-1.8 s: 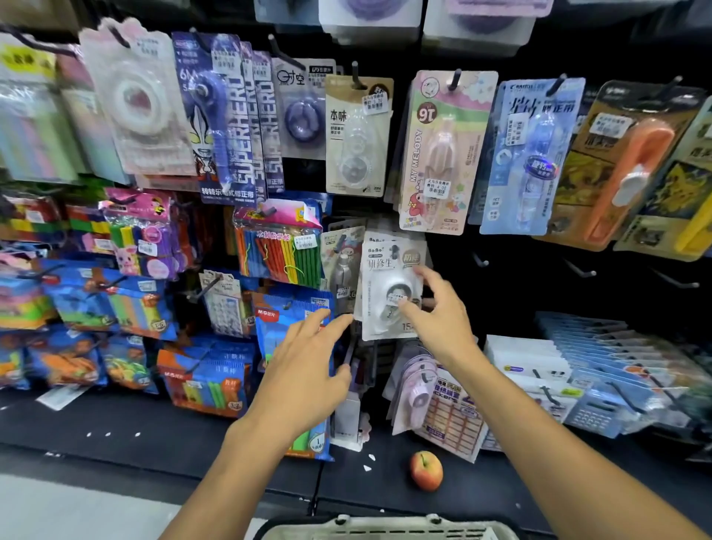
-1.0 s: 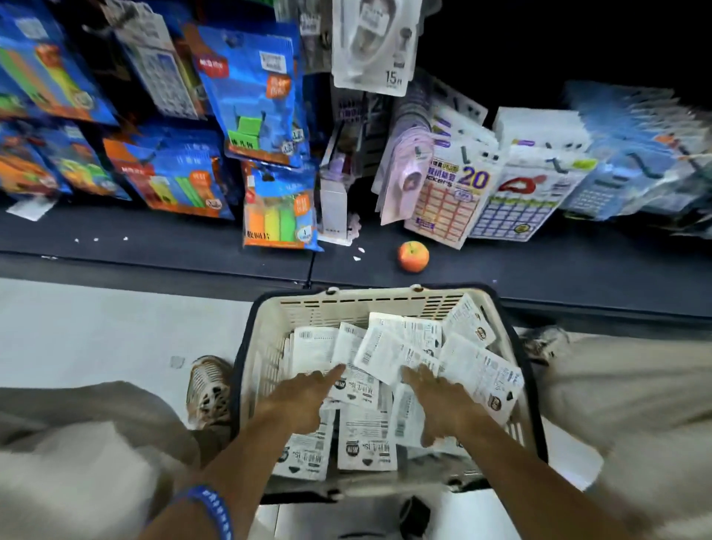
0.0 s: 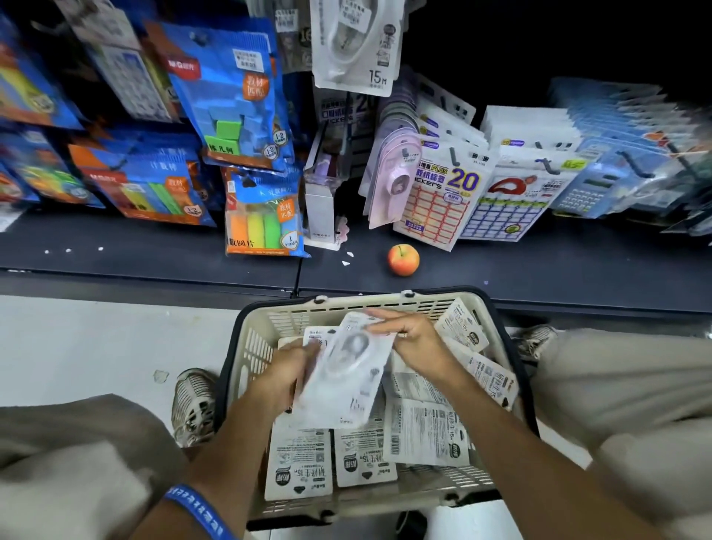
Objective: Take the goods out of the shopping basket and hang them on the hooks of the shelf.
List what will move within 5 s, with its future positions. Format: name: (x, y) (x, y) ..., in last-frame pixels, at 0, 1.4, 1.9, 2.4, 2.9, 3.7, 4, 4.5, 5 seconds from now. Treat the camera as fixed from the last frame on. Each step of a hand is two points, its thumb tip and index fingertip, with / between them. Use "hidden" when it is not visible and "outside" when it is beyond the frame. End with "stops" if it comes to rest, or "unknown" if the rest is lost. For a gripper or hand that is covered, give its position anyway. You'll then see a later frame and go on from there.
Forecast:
white correction tape pack: (397, 341) (397, 341) (382, 347) (372, 313) (367, 347) (328, 365) (332, 364) (282, 100) outside
white correction tape pack: (484, 379) (484, 379) (484, 379) (484, 379) (484, 379) (484, 379) (439, 368) (457, 55) outside
white correction tape pack: hidden (329, 381) (325, 379) (331, 370) (318, 366) (307, 413) (307, 418) (285, 225) (227, 112)
white correction tape pack: (345, 371) (298, 383) (298, 380) (298, 361) (298, 356) hidden hidden hidden (216, 95)
left hand: (320, 337)/(333, 349) (337, 372)/(317, 355) (337, 363)/(320, 348) (333, 358)/(318, 333) (335, 346)/(320, 342) (345, 376)/(317, 352) (347, 374)/(320, 344) (287, 132)/(262, 76) outside
right hand: (384, 344)/(361, 330) (403, 413)/(392, 374) (401, 319)/(394, 308) (399, 322)/(400, 322) (375, 387)/(371, 367) (400, 347)/(392, 316) (441, 357)/(437, 352) (482, 137)/(484, 128) (400, 48)/(406, 34)

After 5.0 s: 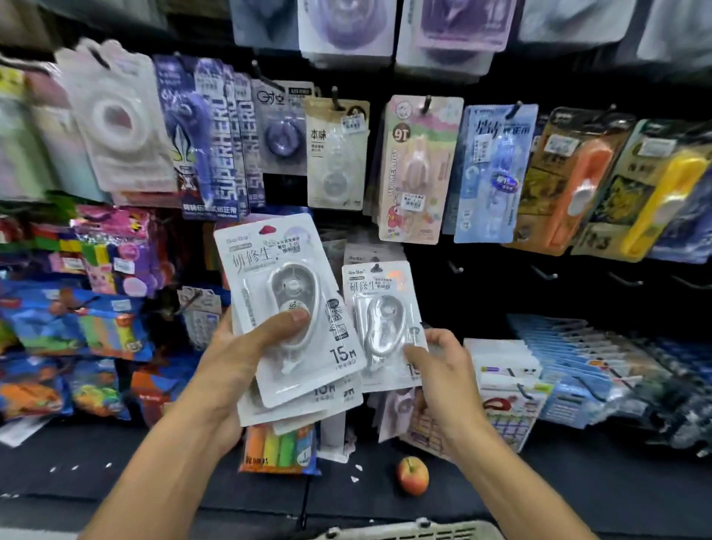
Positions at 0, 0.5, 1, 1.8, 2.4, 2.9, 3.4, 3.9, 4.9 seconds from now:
white correction tape pack: (289, 308) (328, 328) (388, 313) hidden hidden hidden hidden hidden hidden
white correction tape pack: (384, 324) (383, 292) hidden hidden hidden hidden hidden hidden hidden
white correction tape pack: (306, 403) (323, 415) (318, 340) (395, 331) (487, 322) (481, 322) (465, 292) (460, 252) (460, 252)
white correction tape pack: (317, 419) (315, 434) (332, 430) (365, 422) (370, 321) (353, 309) (372, 319) (455, 326) (425, 349)
white correction tape pack: hidden hidden hidden (367, 436) (369, 411) (346, 399) (367, 410) (361, 339) (360, 308)
left hand: (308, 332)/(291, 293) (345, 346)/(314, 301) (346, 328)/(317, 306) (412, 324)/(383, 302) (425, 313)/(395, 282) (396, 298)/(371, 270) (425, 311)/(394, 284) (370, 297)/(382, 284) (434, 309)/(444, 297)
right hand: (405, 344)/(408, 339) (383, 319)/(391, 316) (402, 327)/(407, 330) (416, 347)/(422, 342) (509, 333)/(514, 330) (506, 334)/(505, 316) (465, 329)/(463, 309) (487, 318)/(501, 285) (454, 325)/(484, 300)

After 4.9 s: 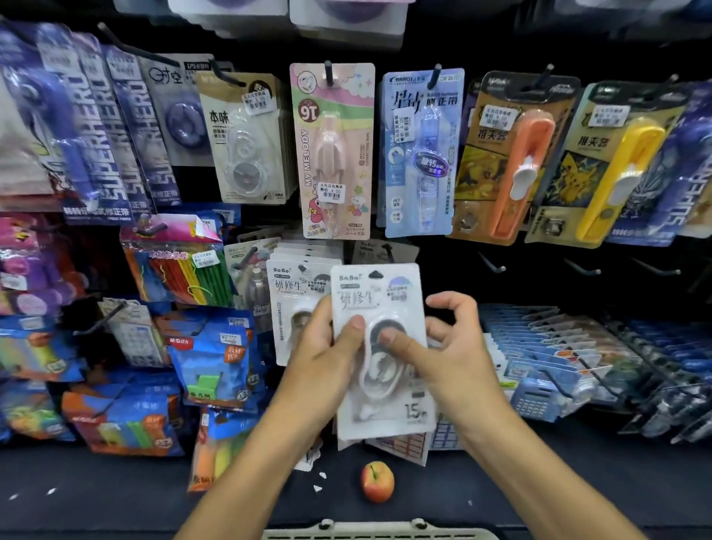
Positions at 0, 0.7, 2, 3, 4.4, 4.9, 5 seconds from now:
white correction tape pack: (382, 350) (384, 300) stops
left hand: (359, 317)/(370, 301) (334, 365)/(336, 291) outside outside outside outside outside
right hand: (378, 334)/(417, 302) (410, 344)/(412, 290) outside outside outside outside/(278, 491) (266, 526)/(282, 487)

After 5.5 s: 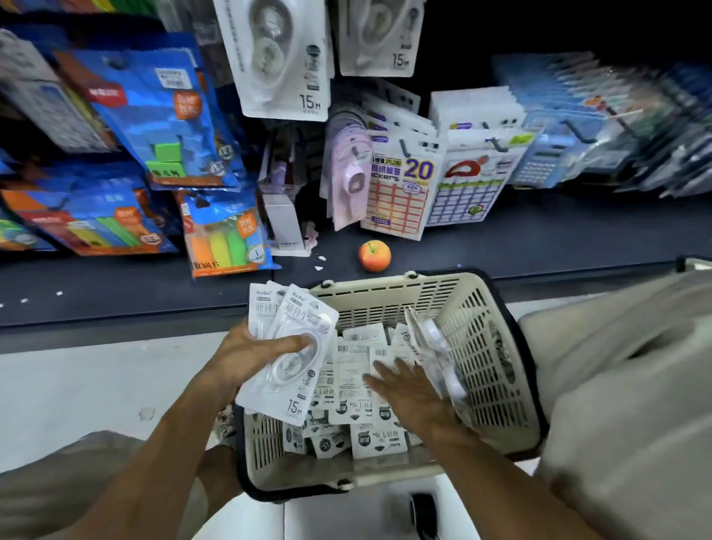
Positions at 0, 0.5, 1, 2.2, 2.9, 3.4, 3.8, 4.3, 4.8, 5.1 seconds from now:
white correction tape pack: (428, 347) (428, 347) (422, 353) (363, 21) outside hidden hidden hidden hidden hidden
white correction tape pack: (291, 356) (288, 365) (293, 352) (320, 160) outside outside outside outside hidden hidden
white correction tape pack: (267, 306) (265, 313) (269, 302) (205, 74) outside (271, 2) outside (351, 14) outside outside
left hand: (310, 341)/(299, 328) (308, 352)/(299, 336) (313, 336)/(299, 319) (354, 105)/(306, 74) outside outside outside outside outside outside
right hand: (417, 394)/(365, 368) (394, 361)/(402, 350) (426, 332)/(415, 321) (405, 74)/(393, 76) (451, 19)/(465, 10) outside (464, 30)/(480, 7) outside outside (459, 32)/outside

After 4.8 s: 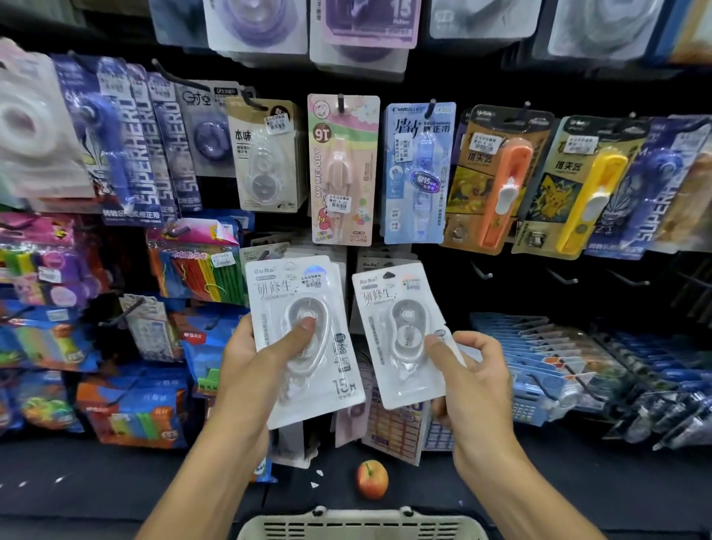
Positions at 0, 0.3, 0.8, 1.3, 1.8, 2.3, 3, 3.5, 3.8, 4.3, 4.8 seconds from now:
white correction tape pack: (406, 333) (399, 316) hidden hidden hidden hidden hidden hidden hidden hidden hidden
white correction tape pack: (304, 337) (302, 337) (378, 326) (399, 291) (399, 291) hidden hidden hidden hidden hidden hidden
white correction tape pack: hidden (325, 408) (317, 349) (322, 342) (349, 337) (408, 332) (388, 292) stops
left hand: (312, 329)/(299, 305) (317, 331)/(301, 310) (322, 329)/(319, 313) (314, 326)/(314, 314) (344, 320)/(345, 314) (334, 348)/(335, 299) outside/(372, 505) outside outside outside outside/(348, 535)
right hand: (431, 336)/(447, 337) (418, 351)/(427, 324) (404, 343)/(407, 348) (368, 365)/(386, 326) (356, 378)/(377, 332) (420, 356)/(422, 319) (381, 531)/(368, 528) outside outside outside outside

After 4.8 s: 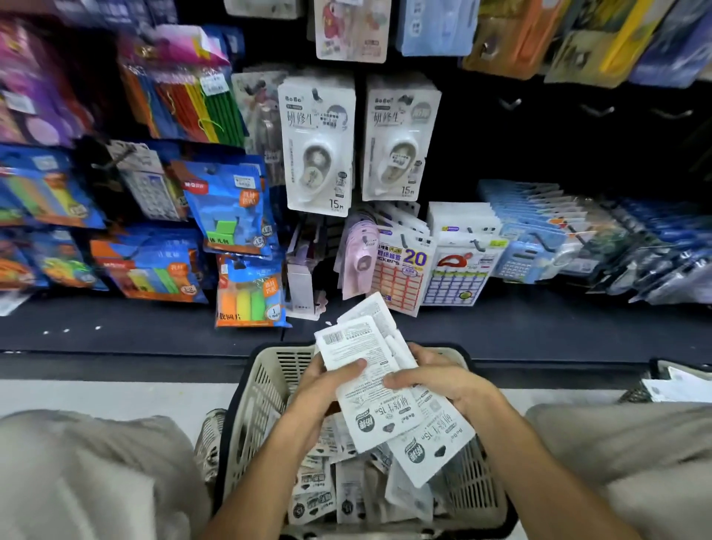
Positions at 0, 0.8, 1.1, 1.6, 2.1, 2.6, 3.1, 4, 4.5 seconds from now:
yellow correction tape pack: (376, 312) (361, 298) (342, 272) (463, 195) (457, 251) (420, 219) (517, 144) (516, 86) (516, 86)
white correction tape pack: (431, 440) (414, 442) (374, 425) (424, 232) (325, 171) (350, 143) (344, 129) (431, 152) (414, 143)
white correction tape pack: (367, 381) (373, 371) (356, 345) (428, 255) (398, 280) (365, 256) (404, 221) (366, 200) (341, 180)
left hand: (367, 365)/(359, 351) (383, 358)/(377, 342) (370, 337)/(368, 330) (399, 259)/(413, 195) (376, 232)/(399, 193) (368, 181)/(372, 171) (386, 177)/(380, 155) (380, 177)/(363, 153) (341, 149)/(328, 126)
right hand: (385, 388)/(379, 358) (375, 381)/(369, 348) (350, 348)/(360, 312) (445, 199)/(388, 265) (425, 229)/(384, 217) (412, 194)/(399, 199) (529, 116)/(515, 140) (438, 142)/(453, 143) (426, 175)/(457, 152)

